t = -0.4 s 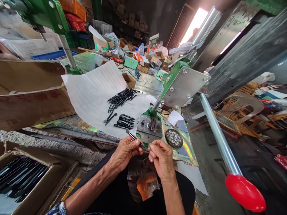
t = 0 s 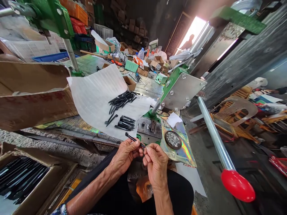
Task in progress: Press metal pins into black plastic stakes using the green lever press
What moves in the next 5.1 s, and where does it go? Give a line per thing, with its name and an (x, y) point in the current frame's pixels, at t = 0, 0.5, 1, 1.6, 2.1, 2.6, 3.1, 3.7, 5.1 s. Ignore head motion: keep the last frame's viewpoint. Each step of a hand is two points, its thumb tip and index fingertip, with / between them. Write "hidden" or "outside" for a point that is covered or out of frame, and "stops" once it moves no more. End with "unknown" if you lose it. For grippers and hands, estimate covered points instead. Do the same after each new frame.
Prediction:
press lever with red knob: (216, 137) (216, 137) (216, 137) (216, 137) (216, 137) (216, 137) (206, 133) (190, 128) hidden
black plastic stake: (135, 140) (133, 140) (142, 131) (150, 117) (151, 117) (154, 119) (156, 119) (158, 119) (158, 120)
left hand: (142, 141)/(139, 144) (141, 142)/(138, 144) (147, 132)/(146, 132) (152, 121)/(151, 121) (152, 121)/(152, 122) (152, 123)/(154, 123) (153, 124)/(155, 122) (153, 125)/(156, 122) (152, 126)/(155, 123)
right hand: (148, 147)/(148, 150) (147, 145)/(146, 149) (151, 136)/(150, 140) (166, 139)/(165, 135) (191, 155)/(187, 150) (209, 165)/(200, 159) (208, 156)/(197, 147) (174, 141)/(176, 143) unknown

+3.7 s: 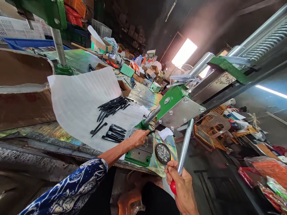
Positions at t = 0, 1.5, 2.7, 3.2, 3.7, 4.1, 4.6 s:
press lever with red knob: (185, 149) hidden hidden hidden (211, 166) stops

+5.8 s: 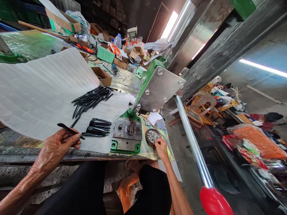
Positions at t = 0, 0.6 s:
black plastic stake: (70, 131) (100, 138)
left hand: (83, 135)/(79, 133) (102, 143)/(101, 141)
right hand: (153, 139)/(155, 143) (142, 142)/(142, 145)

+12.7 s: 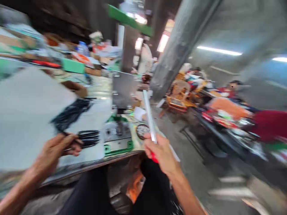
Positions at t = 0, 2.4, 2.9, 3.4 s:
press lever with red knob: (149, 121) (159, 123) stops
black plastic stake: (72, 138) (79, 154) stops

